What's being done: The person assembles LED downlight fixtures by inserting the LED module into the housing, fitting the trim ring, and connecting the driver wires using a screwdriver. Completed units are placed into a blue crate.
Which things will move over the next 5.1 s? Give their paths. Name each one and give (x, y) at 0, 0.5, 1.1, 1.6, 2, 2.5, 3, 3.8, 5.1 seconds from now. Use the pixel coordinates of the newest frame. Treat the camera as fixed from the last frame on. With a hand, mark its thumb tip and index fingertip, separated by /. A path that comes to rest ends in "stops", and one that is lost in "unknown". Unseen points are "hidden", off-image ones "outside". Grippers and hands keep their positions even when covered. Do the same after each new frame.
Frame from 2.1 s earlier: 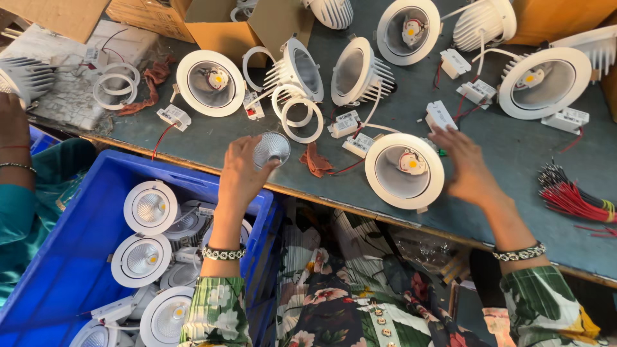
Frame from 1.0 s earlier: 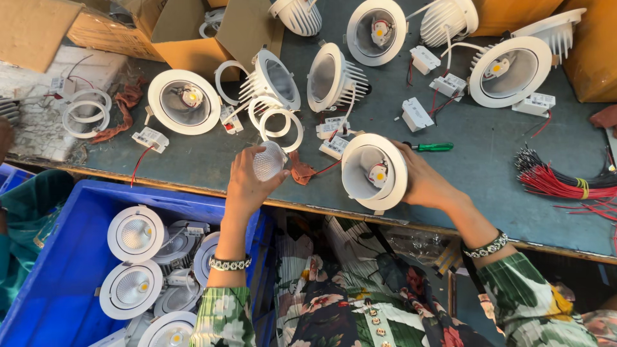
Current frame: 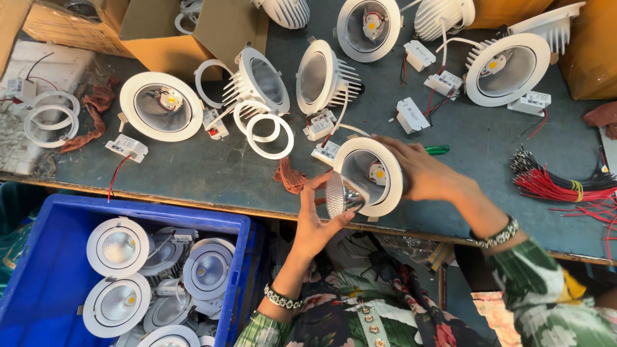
white LED downlight housing: (368, 176) (363, 178) (375, 203) (367, 210) (366, 210) (371, 210) (368, 212) (375, 208) (379, 206)
silver faceted reflector cup: (343, 196) (333, 199) (381, 199) (380, 202) (376, 203) (378, 204) (373, 206) (375, 212) (381, 198)
left hand: (351, 214)/(326, 178) (333, 216)/(318, 185) (395, 225)/(386, 184) (396, 231)/(386, 192) (393, 228)/(374, 189) (395, 231)/(381, 191) (389, 234)/(381, 199) (373, 230)/(367, 197) (384, 224)/(382, 191)
right hand: (391, 199)/(373, 143) (379, 193)/(373, 150) (370, 225)/(368, 189) (372, 235)/(369, 192) (371, 234)/(369, 194) (372, 231)/(364, 195) (371, 231)/(368, 189) (378, 216)/(367, 191) (379, 217)/(369, 191)

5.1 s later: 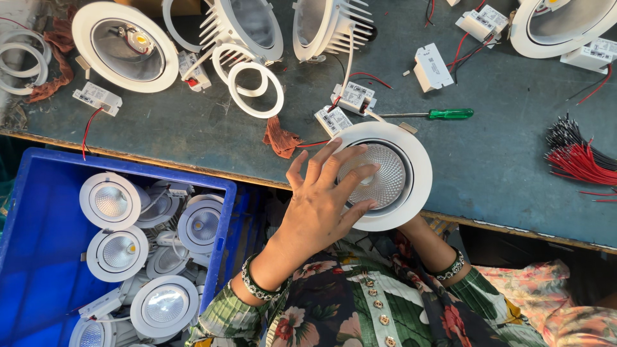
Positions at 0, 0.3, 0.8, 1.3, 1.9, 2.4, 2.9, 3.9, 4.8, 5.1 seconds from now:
white LED downlight housing: (378, 176) (378, 177) (377, 178) (377, 178) (369, 166) (367, 171) (369, 169) (371, 162) (369, 161) (366, 159)
silver faceted reflector cup: (373, 177) (372, 177) (373, 179) (374, 182) (364, 164) (357, 172) (359, 174) (368, 161) stops
white plastic trim ring: (188, 19) (188, 19) (188, 19) (188, 19) (188, 19) (188, 19) (188, 19) (171, 11) (247, 154) (246, 153)
left hand: (374, 207)/(375, 170) (370, 209)/(375, 170) (376, 215)/(375, 172) (365, 208)/(363, 167) (332, 206)/(319, 164) (355, 209)/(351, 166) (351, 208)/(343, 163) outside (259, 179)/(226, 126) (265, 178)/(240, 130)
right hand: (375, 190)/(368, 159) (368, 197)/(366, 160) (380, 181)/(363, 160) (374, 191)/(367, 157) (368, 198)/(379, 159) (357, 204)/(362, 157) (364, 199)/(380, 158) (364, 187)/(383, 148) (358, 195)/(377, 155) (358, 194)/(377, 154)

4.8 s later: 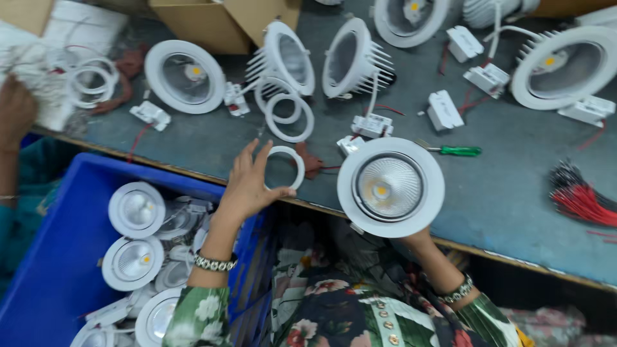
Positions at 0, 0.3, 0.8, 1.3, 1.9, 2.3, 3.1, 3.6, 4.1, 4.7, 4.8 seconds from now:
white LED downlight housing: (390, 187) (388, 185) (387, 190) (418, 238) (392, 315) (397, 323) (387, 244) (395, 219) (395, 222) stops
silver faceted reflector cup: (389, 186) (387, 185) (381, 186) (413, 230) (388, 316) (394, 327) (386, 245) (395, 220) (410, 213) stops
white plastic trim ring: (282, 170) (281, 168) (271, 168) (332, 157) (372, 220) (371, 230) (348, 144) (333, 147) stops
left hand: (291, 193)/(268, 144) (296, 193)/(280, 148) (289, 191)/(266, 150) (302, 170)/(337, 137) (349, 245)/(375, 194) (347, 259)/(369, 209) (357, 164)/(340, 131) (379, 209)/(366, 156) (412, 242)/(411, 206) (419, 241)/(407, 204) (420, 242)/(408, 204)
right hand: (379, 218)/(398, 183) (378, 217)/(399, 182) (388, 219)/(409, 178) (389, 234)/(407, 197) (399, 287)/(395, 253) (408, 281)/(397, 251) (417, 224)/(397, 209) (412, 207)/(391, 197) (404, 205)/(384, 197) (398, 209)/(380, 204) (397, 208)/(380, 203)

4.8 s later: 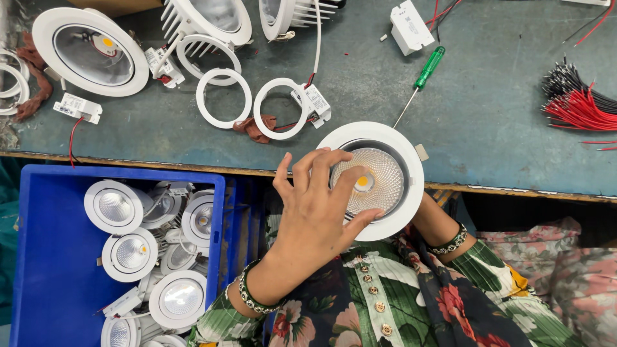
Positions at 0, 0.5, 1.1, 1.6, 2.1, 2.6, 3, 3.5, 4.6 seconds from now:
white LED downlight housing: (369, 181) (374, 177) (369, 168) (363, 176) (362, 156) (370, 153) (373, 149) (368, 151) (367, 157)
silver faceted reflector cup: (368, 182) (376, 177) (370, 162) (362, 170) (360, 149) (369, 148) (374, 149) (369, 150) (368, 158)
white plastic trim ring: (224, 97) (216, 110) (217, 100) (280, 142) (298, 152) (319, 161) (317, 161) (203, 130) (202, 133)
left hand: (383, 212)/(363, 171) (242, 134)/(218, 111) (245, 107)/(201, 89) (293, 186)/(276, 107) (302, 171)/(283, 107) (337, 184)/(311, 123) (331, 185)/(310, 126) (238, 132)/(209, 109) (296, 167)/(275, 125)
right hand: (370, 162)/(351, 160) (370, 156)/(351, 149) (373, 157)/(355, 144) (375, 164)/(358, 147) (375, 164)/(361, 136) (421, 181)/(388, 142) (425, 147)/(391, 123) (421, 151)/(390, 127) (421, 155)/(391, 133)

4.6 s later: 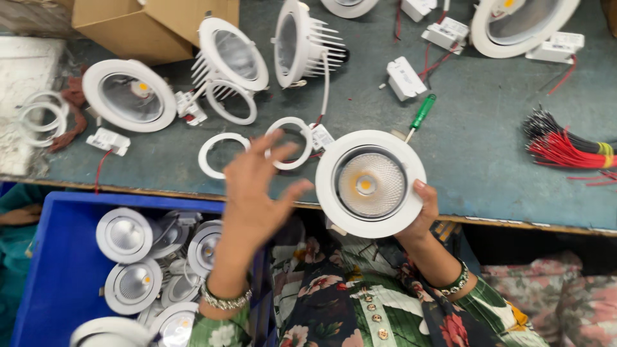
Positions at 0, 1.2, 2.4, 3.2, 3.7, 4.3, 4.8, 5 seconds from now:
silver faceted reflector cup: (371, 184) (373, 180) (366, 173) (367, 175) (368, 176) (365, 176) (370, 179) (370, 179)
white plastic trim ring: (226, 156) (373, 182) (376, 173) (384, 214) (382, 214) (371, 179) (377, 180) (377, 180)
left hand: (306, 188)/(288, 151) (398, 221)/(366, 140) (395, 210)/(360, 134) (395, 265)/(385, 168) (396, 266)/(385, 169) (392, 212)/(360, 134) (400, 215)/(370, 142) (401, 214)/(370, 142)

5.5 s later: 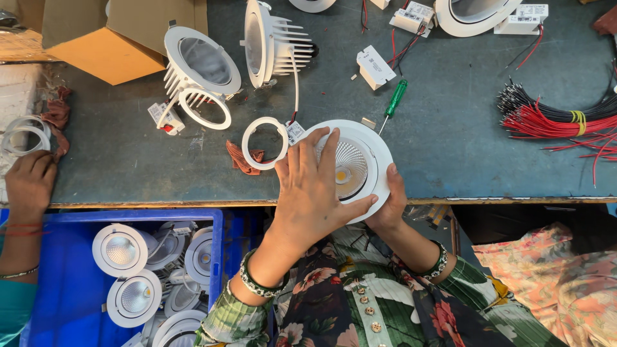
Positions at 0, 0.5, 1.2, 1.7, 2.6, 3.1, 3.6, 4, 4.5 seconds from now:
white plastic trim ring: (342, 170) (339, 170) (282, 141) (229, 157) (212, 163) (212, 163) (212, 163) (214, 164) (219, 159)
left hand: (373, 201)/(332, 132) (368, 203)/(328, 131) (307, 174)/(268, 112) (256, 171)/(206, 134) (360, 251)/(358, 196) (356, 250)/(357, 193) (331, 240)/(316, 176) (244, 188)/(212, 138) (240, 175)/(204, 133)
right hand: (396, 166)/(360, 149) (395, 167)/(362, 153) (395, 169)/(363, 157) (404, 164)/(374, 146) (398, 170)/(368, 160) (401, 170)/(367, 160) (396, 171)/(365, 158) stops

